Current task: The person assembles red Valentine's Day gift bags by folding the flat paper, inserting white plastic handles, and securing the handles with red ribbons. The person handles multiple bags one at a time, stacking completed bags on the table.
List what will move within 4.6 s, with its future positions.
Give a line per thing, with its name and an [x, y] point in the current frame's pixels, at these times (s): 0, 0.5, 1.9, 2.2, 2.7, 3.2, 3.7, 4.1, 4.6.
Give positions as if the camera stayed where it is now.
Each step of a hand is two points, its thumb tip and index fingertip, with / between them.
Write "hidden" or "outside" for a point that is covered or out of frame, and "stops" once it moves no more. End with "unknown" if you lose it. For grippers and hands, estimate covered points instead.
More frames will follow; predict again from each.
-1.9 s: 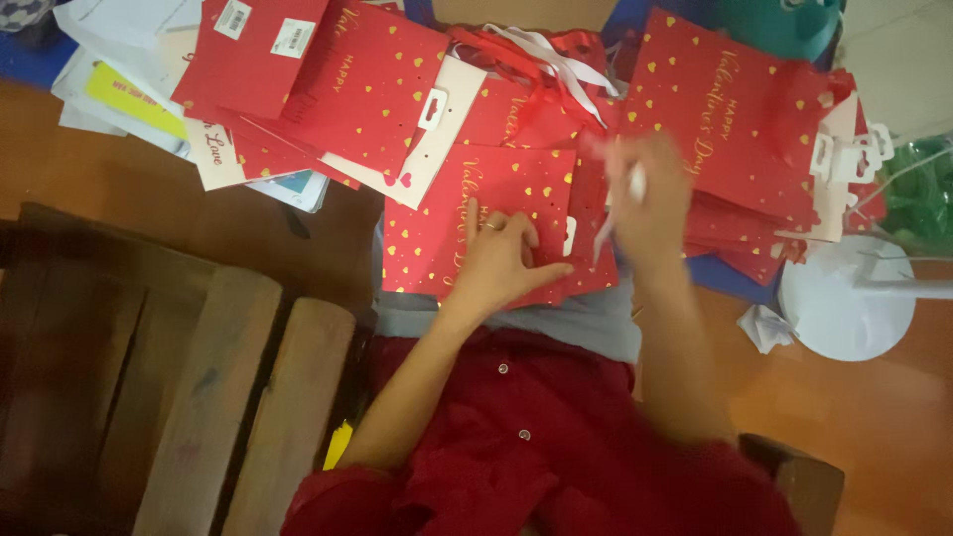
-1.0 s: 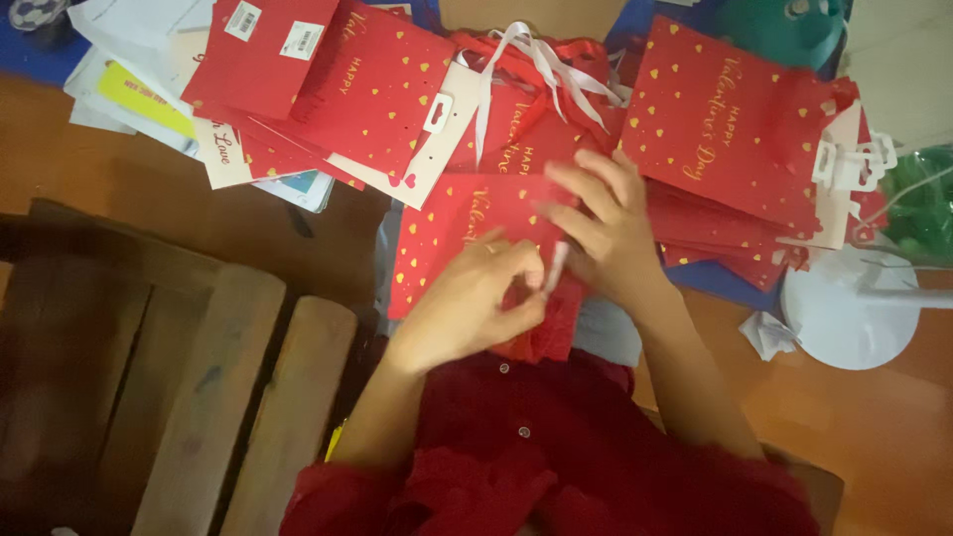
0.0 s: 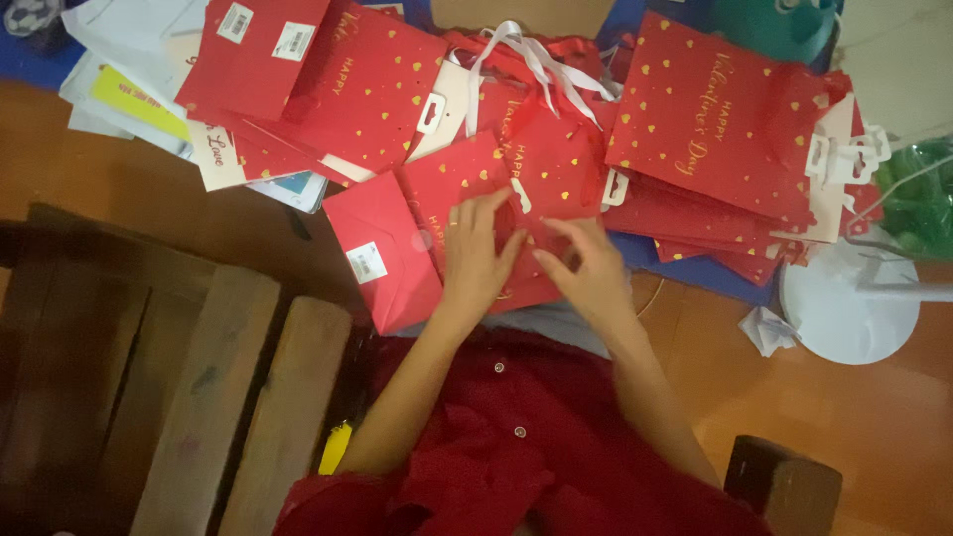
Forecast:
red Valentine's gift bag with gold hearts: [439, 235] [438, 239] [460, 239] stops
red ribbon: [506, 241] [503, 235] [508, 241] [506, 245] [507, 242] [510, 235] [496, 232] [488, 230] [500, 238]
left hand: [519, 232]/[505, 190] [493, 218]/[493, 193] [514, 240]/[515, 215] [504, 223]/[508, 217] [525, 227]/[520, 211] [527, 228]/[523, 215] [523, 225]/[516, 215] [518, 220]/[517, 212] [509, 221]/[511, 217]
right hand: [539, 253]/[551, 215] [520, 245]/[519, 219] [545, 227]/[539, 229] [540, 227]/[535, 225] [537, 225]/[532, 223] [537, 221]/[532, 218] stops

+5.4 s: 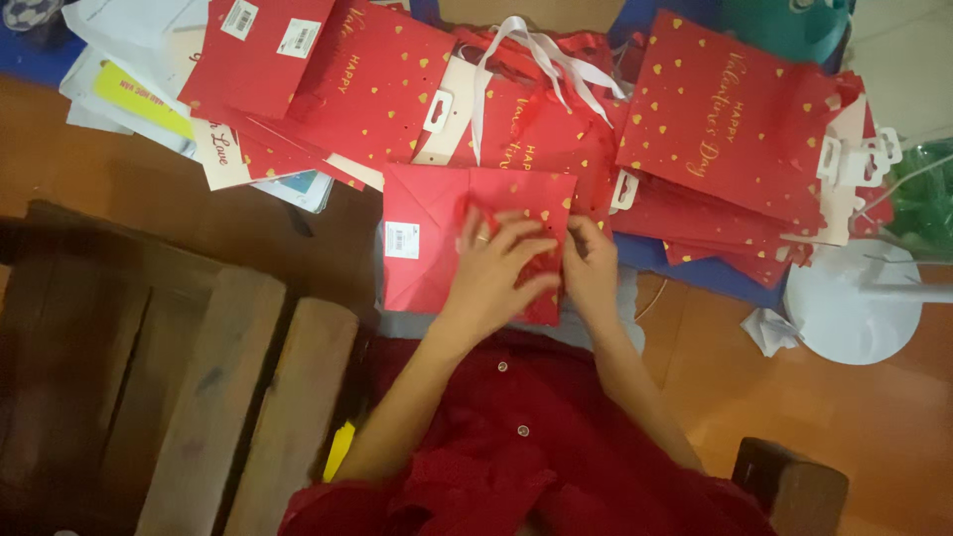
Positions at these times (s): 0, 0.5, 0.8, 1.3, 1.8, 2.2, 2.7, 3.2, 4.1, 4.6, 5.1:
red ribbon: [474, 220] [470, 229] [468, 235] [468, 238] [568, 262] [549, 268] [541, 267] [563, 259] [537, 264] [557, 259] [584, 97]
left hand: [553, 278]/[547, 238] [550, 274]/[535, 268] [546, 273]/[534, 272] [548, 283]/[536, 276] [543, 280]/[531, 276] [540, 281]/[527, 277] [536, 279]/[524, 273] [539, 277]/[527, 272] [535, 275]/[523, 269] stops
right hand: [558, 218]/[549, 212] [576, 259]/[566, 241] [558, 292]/[555, 267] [559, 282]/[555, 265] [604, 262]/[600, 250] [560, 274]/[563, 264] [543, 279]/[545, 267] [570, 267]/[579, 245] [541, 277]/[541, 264] [581, 262]/[583, 253] [599, 58]/[602, 49]

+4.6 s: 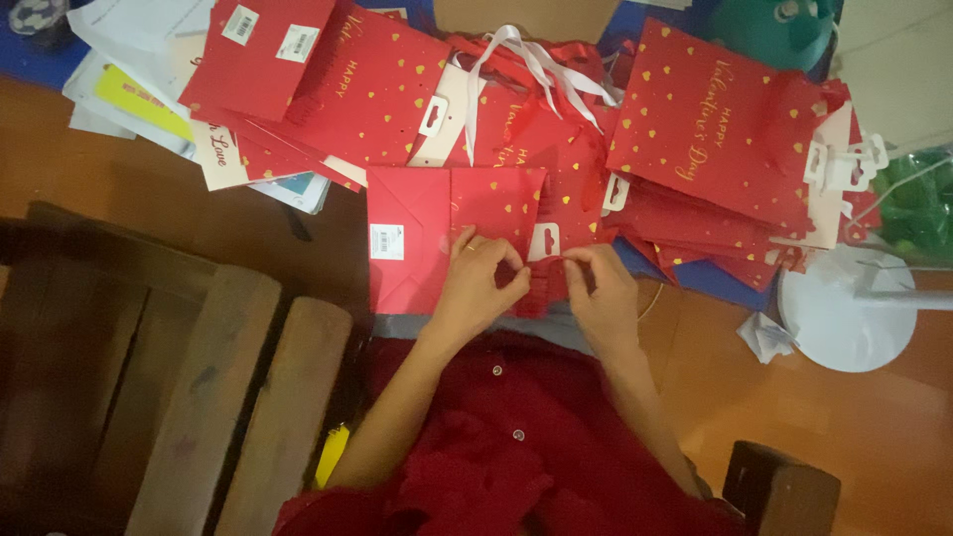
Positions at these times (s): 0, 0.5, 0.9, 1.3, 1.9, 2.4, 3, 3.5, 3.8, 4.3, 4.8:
red Valentine's gift bag with gold hearts: [454, 240] [455, 241] [454, 238] [509, 215] [319, 90] stops
red Valentine's gift bag with gold hearts: [526, 143] [526, 143] [526, 143] [526, 143] [526, 143] [510, 179] [511, 178] [502, 182] [485, 206] [500, 231] [492, 241]
red ribbon: [548, 261] [571, 101] [529, 89] hidden hidden hidden hidden hidden hidden hidden hidden
red ribbon: hidden hidden hidden hidden hidden [573, 156] [573, 156] [548, 171] [541, 187] [546, 203] [520, 211]
left hand: [525, 274]/[513, 270] [523, 273]/[511, 272] [501, 262]/[488, 265] [496, 270]/[499, 263] [469, 256]/[464, 247] [553, 252]/[551, 217] [561, 232]/[558, 197] [521, 266]/[531, 233] [544, 314]/[541, 258] [559, 268]/[555, 256] [551, 279]/[539, 280]
right hand: [571, 264]/[573, 255] [584, 64]/[586, 55] [544, 202]/[566, 151] [575, 249]/[569, 218] [518, 161]/[510, 131] [593, 237]/[591, 214] [576, 250]/[580, 219] [575, 250]/[575, 230] [590, 244]/[589, 228] [584, 277]/[586, 265] [601, 269]/[579, 261]

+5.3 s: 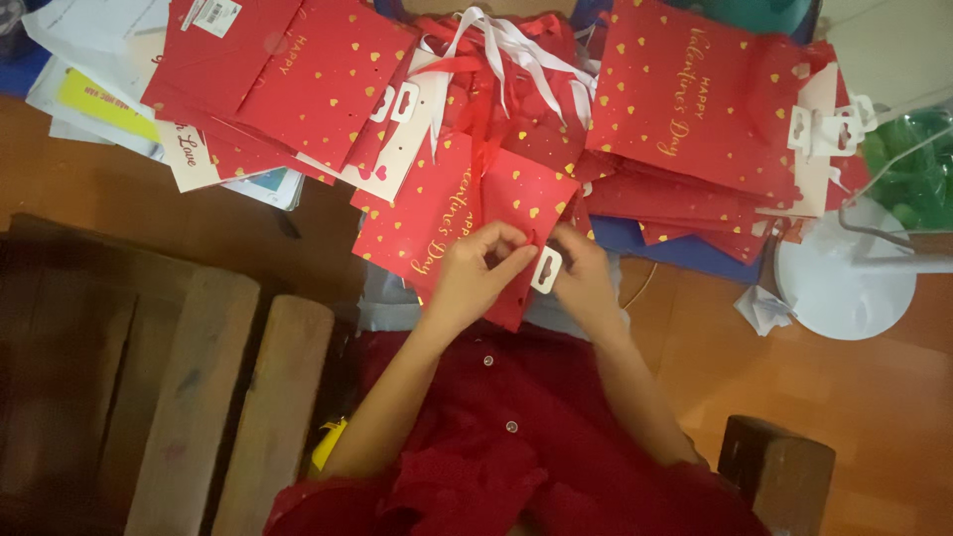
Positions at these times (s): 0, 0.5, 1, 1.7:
left hand: [532, 249]/[526, 245] [507, 244]/[502, 250] [528, 254]/[521, 224] [532, 239]/[522, 228]
right hand: [533, 257]/[538, 230] [552, 240]/[546, 242] stops

